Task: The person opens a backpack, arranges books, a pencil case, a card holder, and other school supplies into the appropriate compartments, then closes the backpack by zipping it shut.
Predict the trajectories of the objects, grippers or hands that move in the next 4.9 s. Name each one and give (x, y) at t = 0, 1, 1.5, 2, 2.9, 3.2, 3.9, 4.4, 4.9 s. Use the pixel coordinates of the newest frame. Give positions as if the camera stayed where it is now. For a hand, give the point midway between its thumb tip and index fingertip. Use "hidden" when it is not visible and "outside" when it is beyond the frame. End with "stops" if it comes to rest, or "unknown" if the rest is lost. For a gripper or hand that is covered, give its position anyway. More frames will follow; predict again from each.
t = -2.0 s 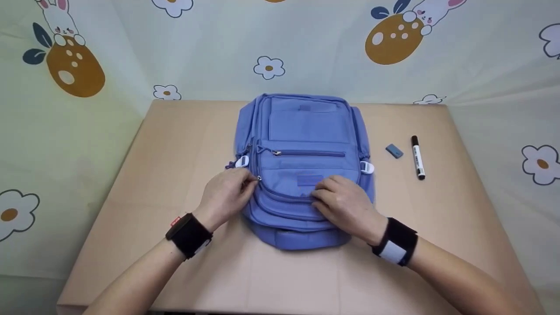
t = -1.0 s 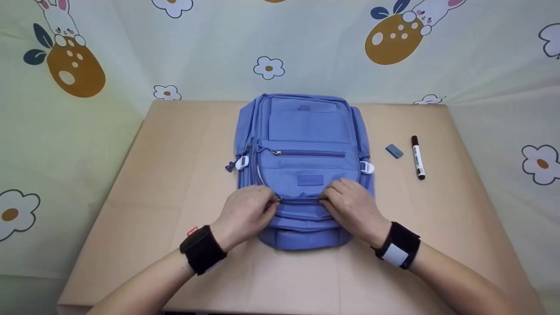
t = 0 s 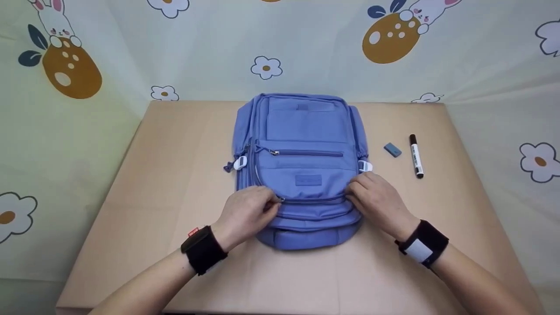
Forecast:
left hand: (275, 206) (301, 210) (309, 211) (278, 198) (276, 200) (277, 200) (282, 198) (315, 201) (313, 202)
right hand: (344, 196) (342, 194) (342, 196) (343, 197) (315, 212) (322, 210) (352, 201) (351, 201) (355, 197)

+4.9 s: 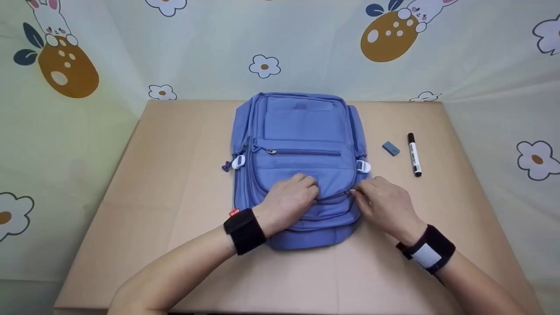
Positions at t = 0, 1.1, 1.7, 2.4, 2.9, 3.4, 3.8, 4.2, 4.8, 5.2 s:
white marker with black cap: (415, 155) (415, 155) (415, 155) (415, 155) (415, 153) (415, 153) (416, 137) (384, 136) (315, 147) (319, 147)
left hand: (312, 200) (313, 202) (312, 202) (299, 200) (272, 196) (273, 190) (277, 165) (278, 131) (281, 111) (280, 114)
right hand: (353, 195) (360, 176) (357, 151) (361, 153) (409, 160) (416, 168) (416, 150) (382, 143) (324, 155) (323, 151)

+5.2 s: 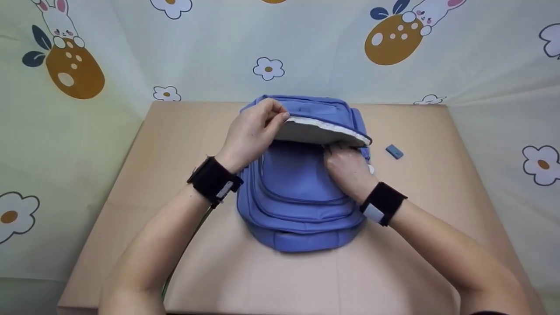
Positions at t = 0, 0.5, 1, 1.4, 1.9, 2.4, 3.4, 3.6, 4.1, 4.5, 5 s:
small blue eraser: (395, 151) (395, 151) (395, 151) (395, 151) (392, 150) (391, 150) (315, 155) (304, 152) hidden hidden hidden
left hand: (284, 116) (282, 119) (281, 120) (281, 120) (281, 120) (281, 120) (282, 119) (281, 118) (280, 120) (280, 120) (279, 128)
right hand: (326, 154) (341, 169) (408, 130) (410, 131) (392, 147) (395, 155) (319, 159) (306, 157) (303, 158) (300, 161) (350, 145)

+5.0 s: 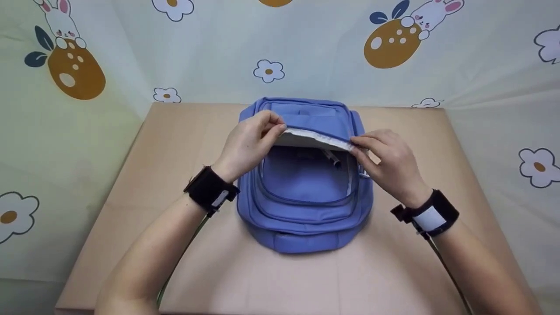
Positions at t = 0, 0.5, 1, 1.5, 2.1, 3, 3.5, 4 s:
left hand: (280, 129) (278, 164) (275, 188) (269, 197) (296, 190) (357, 178) (351, 179) unknown
right hand: (350, 147) (351, 170) (346, 195) (341, 200) (364, 154) (357, 155) (359, 157) (360, 170)

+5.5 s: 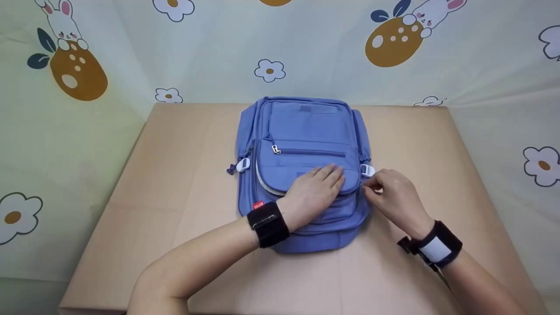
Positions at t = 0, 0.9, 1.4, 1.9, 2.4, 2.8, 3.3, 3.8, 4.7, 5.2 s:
left hand: (334, 185) (313, 186) (301, 187) (302, 189) (297, 189) (276, 187) (275, 189) (276, 190) (266, 187) (267, 186)
right hand: (362, 190) (361, 198) (360, 201) (338, 212) (335, 212) (336, 212) (326, 214) (302, 211) (303, 210) (293, 212)

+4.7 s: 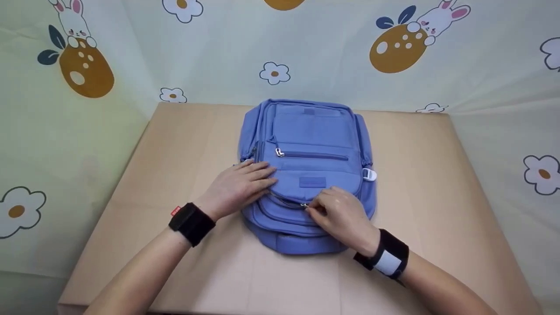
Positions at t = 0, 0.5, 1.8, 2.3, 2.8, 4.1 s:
left hand: (269, 188) (270, 187) (270, 188) (274, 207) (276, 208) (258, 193)
right hand: (305, 212) (295, 213) (314, 205) stops

